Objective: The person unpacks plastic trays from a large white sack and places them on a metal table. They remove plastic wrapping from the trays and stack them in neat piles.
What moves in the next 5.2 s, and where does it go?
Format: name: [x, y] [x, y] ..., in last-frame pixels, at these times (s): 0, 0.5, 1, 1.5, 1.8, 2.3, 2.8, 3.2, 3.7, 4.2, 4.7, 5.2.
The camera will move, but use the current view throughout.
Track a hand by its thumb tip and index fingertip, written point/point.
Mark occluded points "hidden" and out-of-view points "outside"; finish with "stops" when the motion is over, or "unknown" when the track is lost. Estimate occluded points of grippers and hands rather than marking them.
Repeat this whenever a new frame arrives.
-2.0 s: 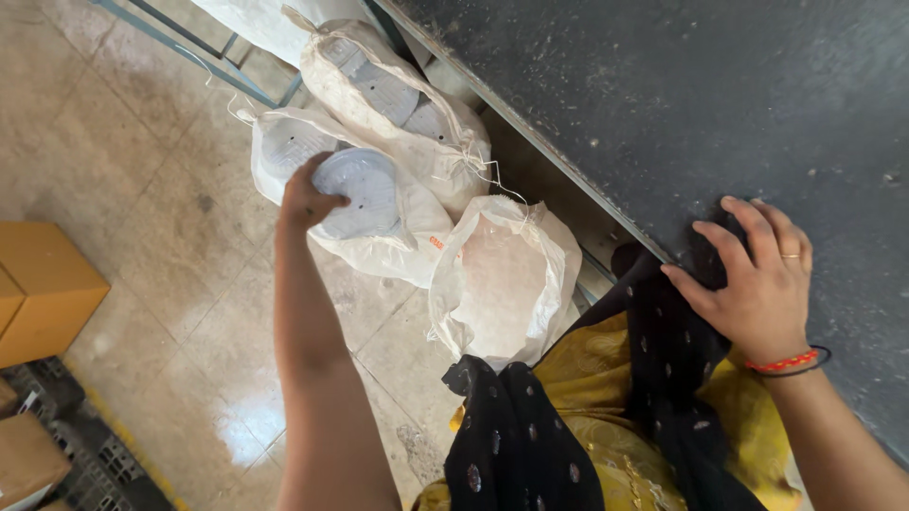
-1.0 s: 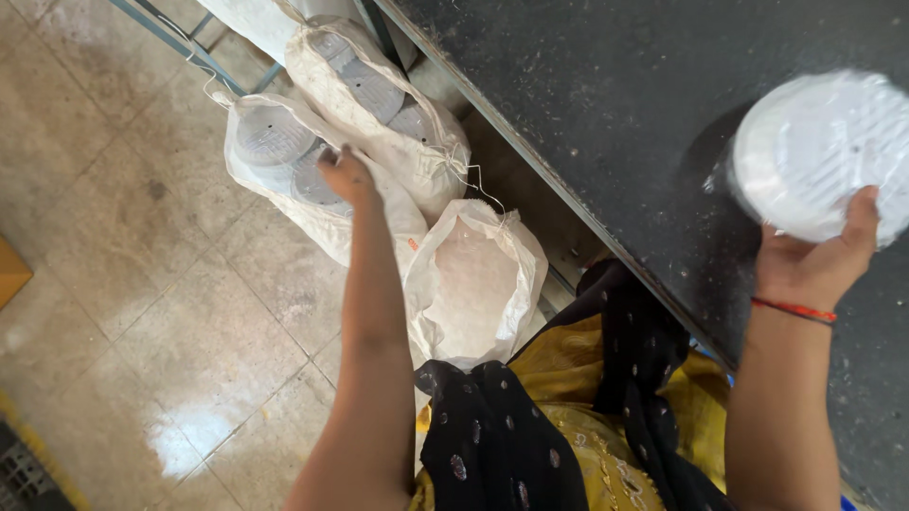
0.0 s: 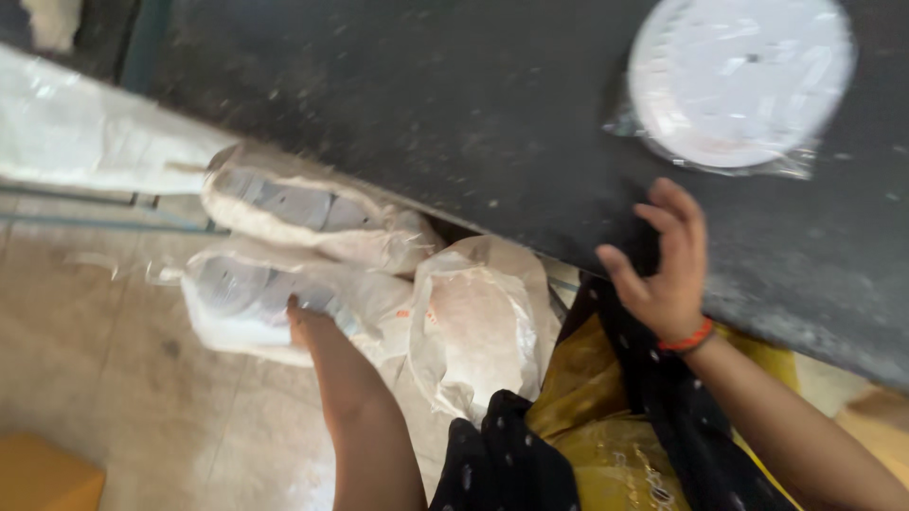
plastic-wrapped white round tray pack: [304, 295] [217, 271] [495, 73] [515, 65] stops
plastic-wrapped white round tray pack: [230, 280] [230, 280] [230, 280] [230, 280] [230, 280] [248, 278] [248, 281] [255, 279] [248, 283] [274, 287] [287, 290] [292, 292]
left hand: [286, 284]/[300, 299] [218, 325]/[198, 305] [458, 106]/[423, 94] [322, 256]/[315, 241] [304, 274]/[302, 268] [236, 294]/[266, 304] [233, 295]/[249, 309] [234, 291]/[254, 302] [231, 289]/[246, 284] [280, 305]/[298, 306] [294, 300]/[321, 300] [295, 288]/[314, 308]
right hand: [606, 247]/[643, 209] [591, 235]/[619, 207] [601, 226]/[621, 207] [474, 252]/[459, 194] [426, 196]/[377, 137] [449, 196]/[399, 138] [447, 204]/[402, 149] [445, 207]/[402, 154] [432, 202]/[382, 154] [427, 201]/[377, 153] [428, 198]/[378, 148] [423, 189]/[372, 140]

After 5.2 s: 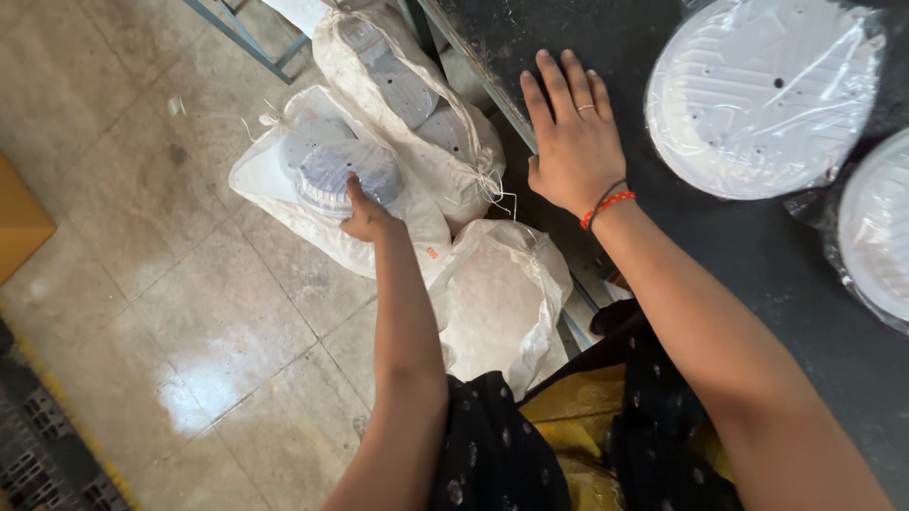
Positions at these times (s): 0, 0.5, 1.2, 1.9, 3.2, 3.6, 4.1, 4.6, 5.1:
plastic-wrapped white round tray pack: [345, 173] [433, 237] [771, 283] [809, 271] stops
white round plastic tray: hidden hidden hidden hidden [307, 152] [318, 156] [317, 149] [320, 165] [294, 165]
left hand: [348, 172]/[349, 199] [406, 267]/[390, 232] [716, 269]/[680, 197] [433, 194]/[424, 182] [346, 183]/[338, 209] [334, 193]/[337, 211] [339, 175]/[341, 194] [354, 163]/[346, 192] [335, 188]/[279, 184]
right hand: [538, 153]/[528, 76] [518, 180]/[531, 126] [802, 274]/[820, 248] [592, 266]/[635, 216] [585, 226]/[604, 179] [578, 227]/[594, 177] [566, 222]/[576, 170] [563, 215]/[572, 165] [556, 192]/[567, 141]

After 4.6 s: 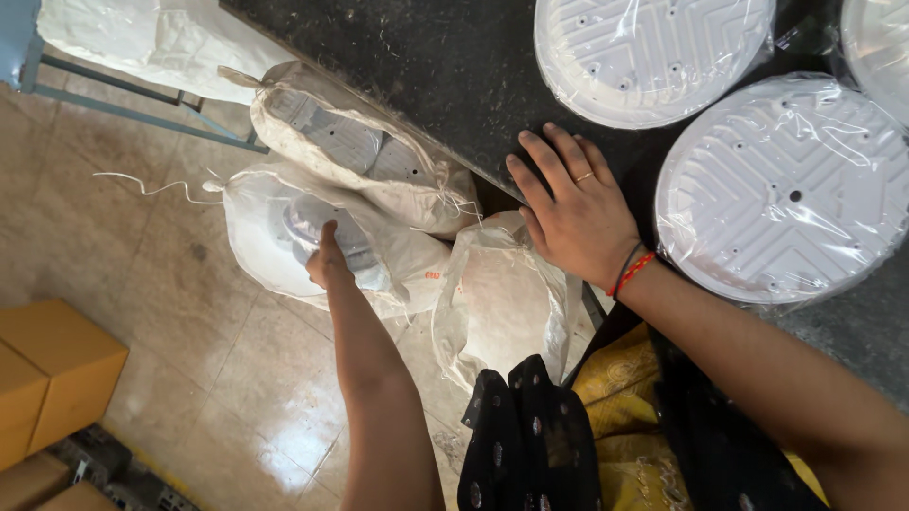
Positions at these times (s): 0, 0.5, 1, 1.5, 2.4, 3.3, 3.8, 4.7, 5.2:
white round plastic tray: [327, 234] [316, 234] [630, 358] outside outside outside outside outside outside
white round plastic tray: [305, 230] [275, 246] [574, 288] outside outside stops
left hand: [333, 217]/[338, 244] [317, 253]/[270, 265] [525, 395]/[501, 299] outside/[859, 152] outside outside outside outside outside
right hand: [524, 210]/[512, 160] [514, 187]/[501, 137] [741, 339]/[690, 238] outside outside outside outside outside outside

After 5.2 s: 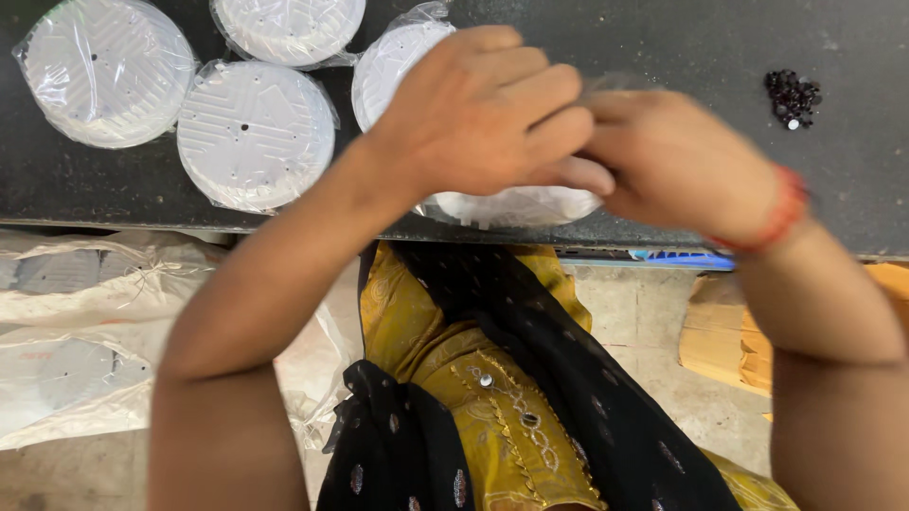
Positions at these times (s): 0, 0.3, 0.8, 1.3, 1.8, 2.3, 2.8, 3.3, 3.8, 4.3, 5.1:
white round plastic tray: [514, 199] [515, 171] [564, 157] [664, 109] [736, 114] [661, 100] [646, 104] stops
white round plastic tray: [527, 172] [519, 178] [551, 162] [641, 120] stops
white round plastic tray: [409, 78] [409, 78] [409, 78] [409, 78] [433, 88] [435, 89] [480, 124] [487, 136] [451, 146] [472, 157] [455, 149]
white round plastic tray: [406, 87] [406, 87] [406, 87] [406, 87] [433, 95] [434, 95] [480, 130] [492, 131] [441, 126] [457, 137] [469, 107]
clear plastic wrapper: [568, 135] [605, 104] [629, 135] [286, 272] [401, 248] [408, 243] [413, 284] [408, 279] [393, 262] [404, 266] [374, 254]
clear plastic wrapper: [409, 71] [409, 71] [409, 71] [409, 71] [434, 84] [435, 84] [477, 119] [478, 117] [453, 138] [468, 150] [458, 139]
left hand: [588, 175]/[534, 129] [521, 139]/[473, 63] [482, 181]/[478, 174] [174, 227]/[193, 219] [403, 130]/[363, 130] [398, 116]/[348, 112] [436, 188]/[407, 190] [449, 209]/[423, 192] [473, 186]/[473, 130] [465, 228]/[440, 191] [487, 144]/[484, 121]
right hand: [584, 174]/[570, 157] [520, 196]/[514, 111] [616, 143]/[619, 105] [711, 104]/[706, 92] [830, 100]/[800, 100] [623, 173]/[638, 170] [541, 171]/[561, 138] [537, 170]/[551, 100] [515, 174]/[533, 126] [573, 138]/[556, 118] [498, 165]/[503, 153]

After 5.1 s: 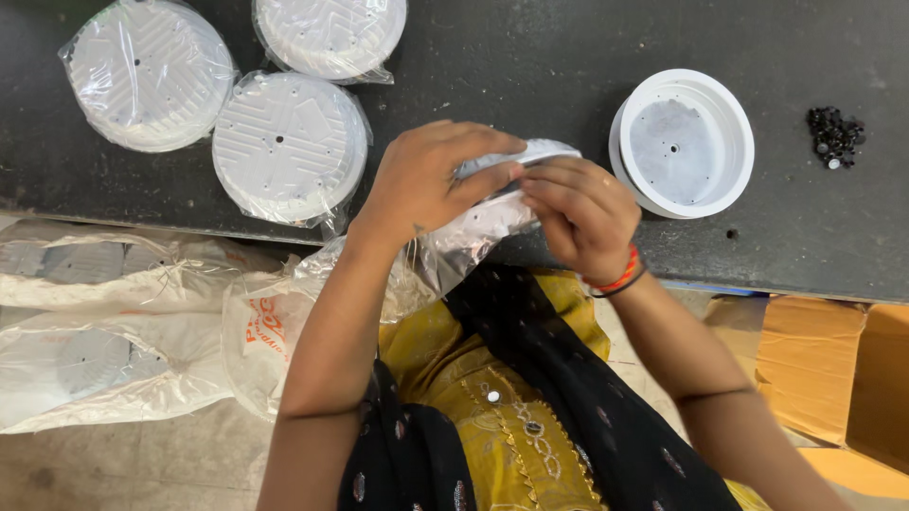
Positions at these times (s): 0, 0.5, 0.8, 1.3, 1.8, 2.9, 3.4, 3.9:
white round plastic tray: [500, 196] [521, 184] [514, 174] [516, 190] [513, 209] [734, 131] [742, 131] [752, 131]
white round plastic tray: [518, 159] [539, 142] [505, 151] [526, 156] [529, 197] [713, 133] [716, 128] [719, 123]
clear plastic wrapper: [398, 273] [316, 216] [293, 243] [231, 135] [406, 67] [184, 179] [251, 337] hidden
clear plastic wrapper: [504, 187] [524, 179] [515, 169] [538, 180] [529, 182] [228, 219] [263, 337] hidden
left hand: [517, 170]/[515, 147] [519, 161]/[541, 127] [511, 245]/[537, 213] [500, 195]/[463, 152] [581, 202]/[517, 157] [117, 320]/[96, 316] [298, 351]/[296, 344] [281, 300]/[286, 300]
right hand: [526, 191]/[532, 181] [513, 240]/[547, 226] [530, 253]/[530, 222] [618, 200]/[639, 181] [550, 200]/[542, 168] [799, 114]/[797, 103] unknown

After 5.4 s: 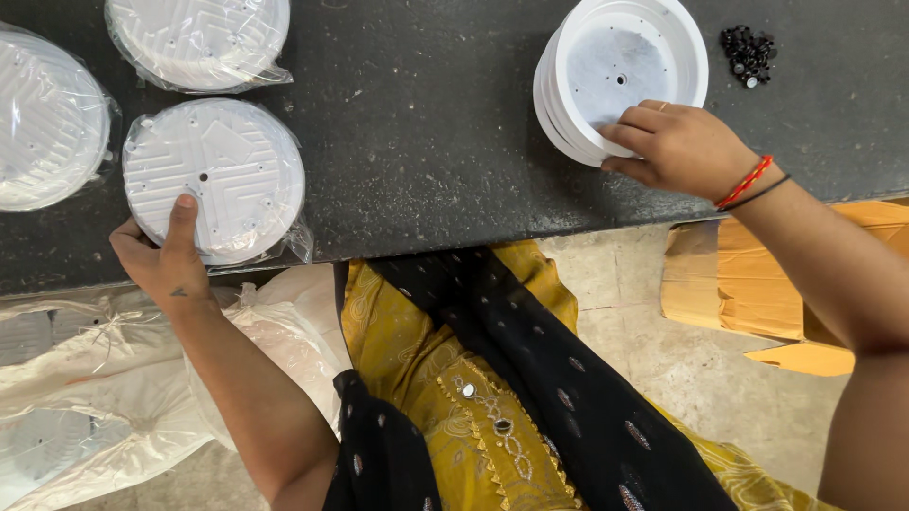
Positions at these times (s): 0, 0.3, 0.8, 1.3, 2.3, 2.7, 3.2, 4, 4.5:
plastic-wrapped white round tray pack: [213, 180] [214, 180] [214, 181] [213, 182] [213, 181] [213, 181] [229, 174] [428, 190] [439, 183]
left hand: [187, 194]/[152, 211] [187, 194]/[153, 212] [188, 196]/[151, 213] [190, 198]/[151, 213] [188, 199]/[150, 213] [187, 198]/[152, 214] [254, 211]/[168, 209] [424, 170]/[439, 135] [450, 143]/[460, 111]
right hand: [611, 169]/[603, 132] [619, 174]/[609, 130] [647, 163]/[639, 139] [632, 31]/[646, 1] [658, 28]/[657, 9] [662, 15]/[668, 14] [597, 82]/[606, 78] [462, 177]/[466, 152] [474, 202]/[467, 157]

